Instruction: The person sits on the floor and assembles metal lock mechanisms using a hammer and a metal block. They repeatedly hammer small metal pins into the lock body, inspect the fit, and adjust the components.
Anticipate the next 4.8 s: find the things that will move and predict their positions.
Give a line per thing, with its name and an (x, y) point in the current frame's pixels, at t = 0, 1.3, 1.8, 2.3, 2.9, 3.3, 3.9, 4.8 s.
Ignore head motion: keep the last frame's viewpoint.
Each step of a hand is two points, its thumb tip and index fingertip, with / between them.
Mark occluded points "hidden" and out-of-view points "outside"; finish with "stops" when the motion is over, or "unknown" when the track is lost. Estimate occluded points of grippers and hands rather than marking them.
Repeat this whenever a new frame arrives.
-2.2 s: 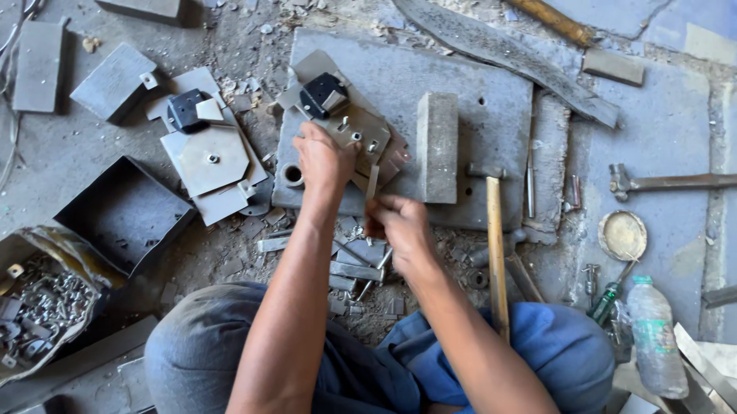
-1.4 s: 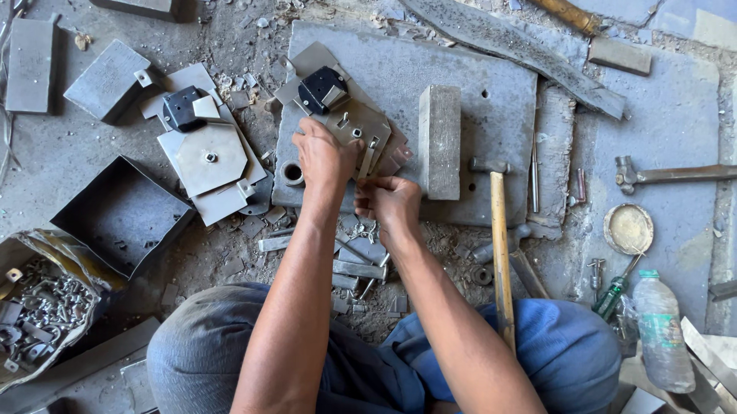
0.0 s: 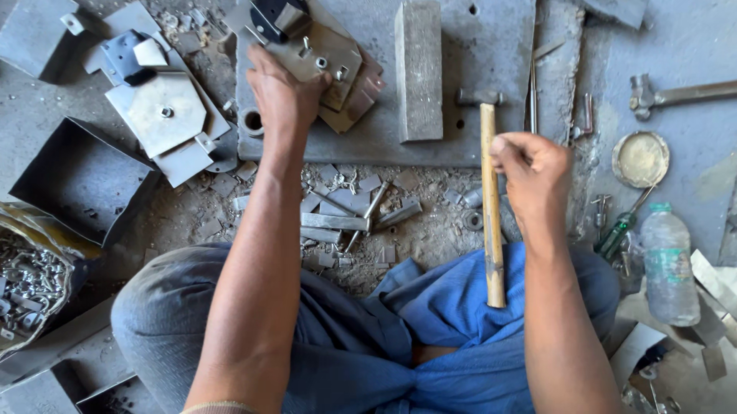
small hammer with light wooden handle: (492, 193) (492, 193) (492, 193) (492, 193) (492, 193) (492, 193) (486, 112) (652, 264)
thin flat metal strip: hidden hidden (532, 82) (523, 97) (459, 103) (427, 91) (418, 85) (460, 109)
left hand: (326, 76)/(258, 46) (345, 23)/outside (480, 113)/(486, 98) (480, 114)/(491, 98) (443, 113)/(442, 111) (424, 100)/(389, 83) (411, 106)/(387, 87) (415, 173)/(405, 149)
right hand: (494, 144)/(497, 137) (570, 62)/(568, 60) (526, 109)/(527, 98) (487, 132)/(490, 126) (454, 136)/(455, 128) (469, 172)/(486, 144) (486, 135)/(488, 87) (639, 268)/(661, 243)

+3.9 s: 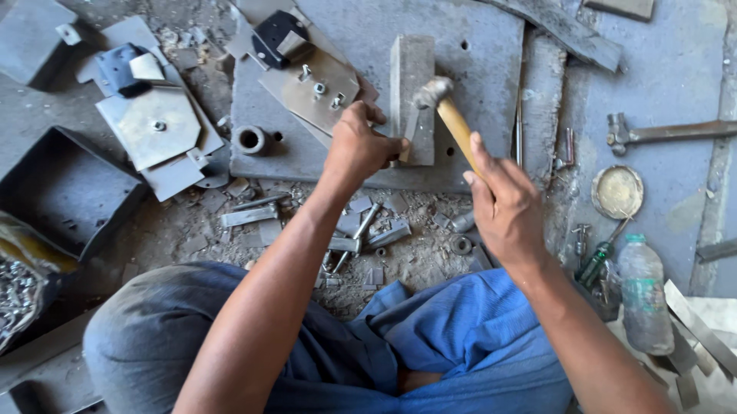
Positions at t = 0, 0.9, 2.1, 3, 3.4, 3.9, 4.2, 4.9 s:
small hammer with light wooden handle: (474, 155) (638, 313) outside (662, 413) (487, 326) (434, 307) (427, 313) (435, 322)
thin flat metal strip: (410, 130) (385, 121) stops
flat steel chisel: (343, 244) (343, 244) (343, 244) (343, 244) (343, 244) (343, 244) (332, 215) (318, 191)
left hand: (403, 142)/(380, 124) (406, 206)/(396, 182) (399, 299)/(380, 282) (380, 294)/(354, 286) (311, 222)/(307, 221) (309, 208)/(305, 210) (308, 213)/(311, 201) (286, 200)/(278, 192)
right hand: (474, 176)/(476, 133) (622, 312)/(642, 288) outside (616, 394)/(618, 385) (476, 331)/(476, 281) (430, 315)/(430, 272) (414, 312)/(422, 277) (422, 316)/(426, 276)

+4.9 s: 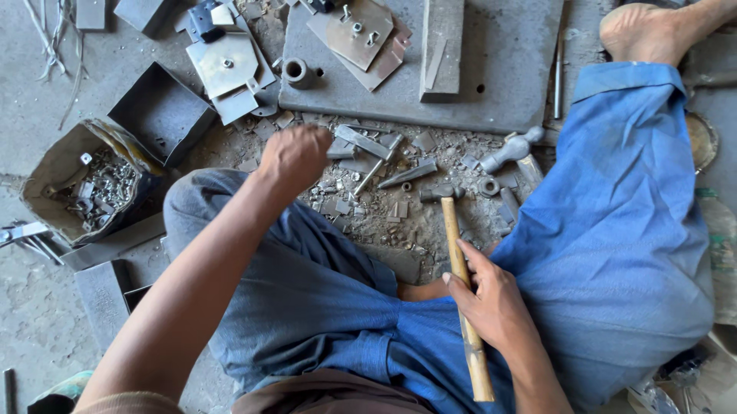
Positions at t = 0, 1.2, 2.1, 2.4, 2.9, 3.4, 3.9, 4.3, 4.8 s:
small flat metal scrap: hidden hidden hidden (351, 167) (335, 153) (317, 138) (241, 96) (245, 93) hidden
left hand: (324, 154)/(317, 146) (364, 183)/(350, 174) (388, 206)/(393, 201) (353, 166)/(348, 159) (330, 170)/(334, 166) (305, 139)/(316, 136) (232, 97)/(230, 89) (242, 93)/(241, 84) (343, 177)/(344, 172)
right hand: (448, 278)/(459, 239) (491, 242)/(492, 236) (486, 196)/(504, 185) (450, 194)/(456, 183) (387, 195)/(383, 200) (376, 205)/(378, 192) (370, 188)/(357, 191) (371, 214)/(353, 208) (370, 209)/(361, 201)

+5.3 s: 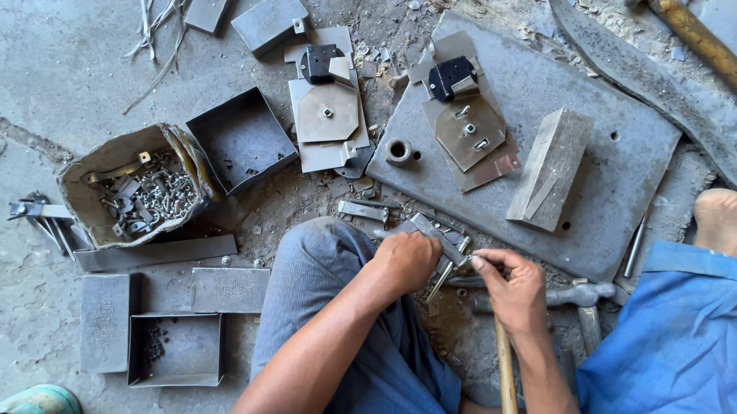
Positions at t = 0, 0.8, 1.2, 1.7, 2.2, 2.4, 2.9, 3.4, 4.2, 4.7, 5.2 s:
small hammer with light wooden handle: (506, 368) (506, 368) (506, 368) (518, 395) outside stops
large ball-peen hammer with grey handle: (588, 328) (588, 328) (588, 328) (588, 328) (588, 328) (592, 349) (655, 344) (658, 270) (681, 307) (658, 322) (623, 277)
thin flat metal strip: (540, 194) (540, 194) (543, 200) (547, 208) (567, 205) (583, 230) stops
left hand: (426, 257)/(426, 253) (445, 233)/(450, 223) (437, 226)/(448, 215) (543, 208)/(554, 204) (558, 211)/(569, 201) (553, 193)/(556, 178) (544, 179)/(542, 167) (532, 151)/(528, 147) (564, 220)/(573, 207) (559, 235)/(555, 229) (550, 141)/(544, 135)
right hand: (474, 261)/(474, 253) (538, 239)/(561, 217) (483, 255)/(484, 232) (479, 387)/(506, 365) (572, 361)/(600, 350) (572, 354)/(599, 353) (615, 335)/(659, 331) (621, 274)/(672, 237) (647, 290)/(715, 267) (616, 318)/(665, 295) (592, 281)/(631, 240)

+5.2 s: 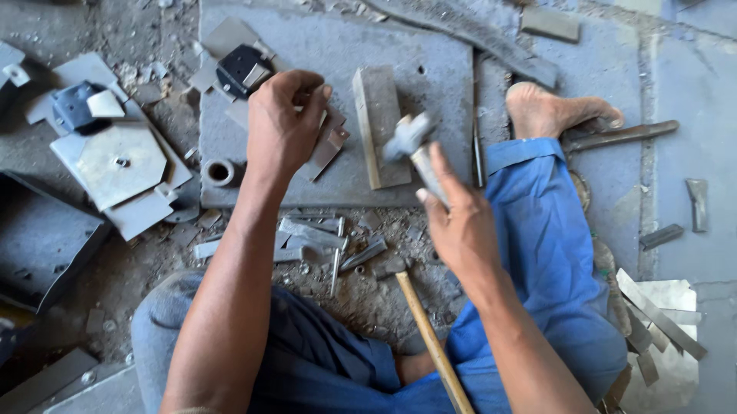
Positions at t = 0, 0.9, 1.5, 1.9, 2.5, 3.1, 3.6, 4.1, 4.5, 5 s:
large ball-peen hammer with grey handle: (433, 184) (447, 192) (470, 298) (481, 304) (473, 311) (493, 286) outside (512, 241) (687, 278) outside
flat steel chisel: (314, 235) (314, 235) (314, 235) (345, 195) (394, 131) (406, 128) (416, 135) (413, 134) (405, 132) (419, 137)
left hand: (325, 85)/(321, 80) (369, 233)/(362, 231) (305, 178)/(300, 180) (333, 231)/(335, 226) (395, 132)/(396, 107) (411, 141)/(413, 120) (416, 148)/(413, 132) (410, 147)/(411, 123) (413, 142)/(408, 120) (414, 150)/(413, 133)
right hand: (424, 196)/(435, 145) (419, 185)/(441, 140) (452, 273)/(446, 245) (455, 269)/(449, 244) (460, 287)/(449, 266) (479, 309)/(495, 262) (645, 326)/(703, 257) (497, 264)/(511, 207) (618, 310)/(670, 235) (642, 277)/(700, 210)

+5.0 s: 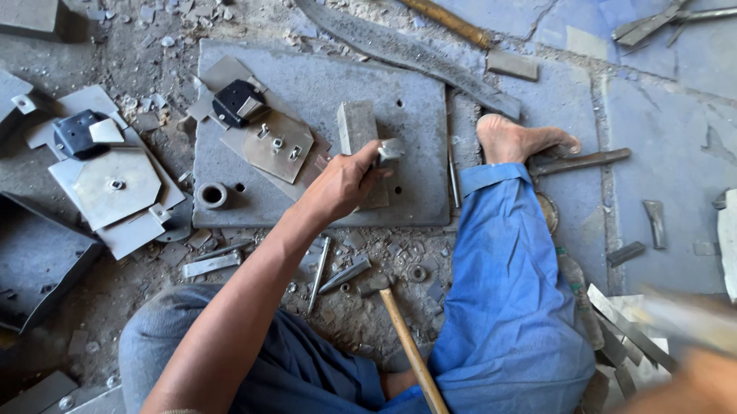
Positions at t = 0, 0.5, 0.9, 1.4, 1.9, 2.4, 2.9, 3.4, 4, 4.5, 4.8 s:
large ball-peen hammer with grey handle: (697, 328) (522, 263) (508, 276) (617, 282) (553, 209) (484, 223) (645, 267) (483, 222) (634, 276) (476, 217) (504, 218)
flat steel chisel: (386, 154) (362, 135) (367, 147) (382, 157) (376, 155) (371, 145) (382, 151) (376, 151) (389, 157) (384, 148) (374, 149)
left hand: (384, 170)/(382, 154) (374, 152)/(376, 127) (375, 163)/(372, 149) (383, 175)/(383, 159) (381, 170)/(376, 159) (380, 162)/(379, 146) (386, 171)/(381, 162) (382, 168)/(377, 155) (390, 177)/(386, 165) (385, 167)/(389, 153) (381, 162)/(383, 144)
right hand: (589, 272)/(629, 210) (494, 297)/(510, 246) (487, 291)/(494, 258) (564, 237)/(585, 210) (534, 240)/(563, 184) (464, 229)/(476, 180) (641, 211)/(653, 190) (461, 232)/(476, 174) (675, 235)/(630, 250) (456, 234)/(474, 179) (482, 234)/(506, 176)

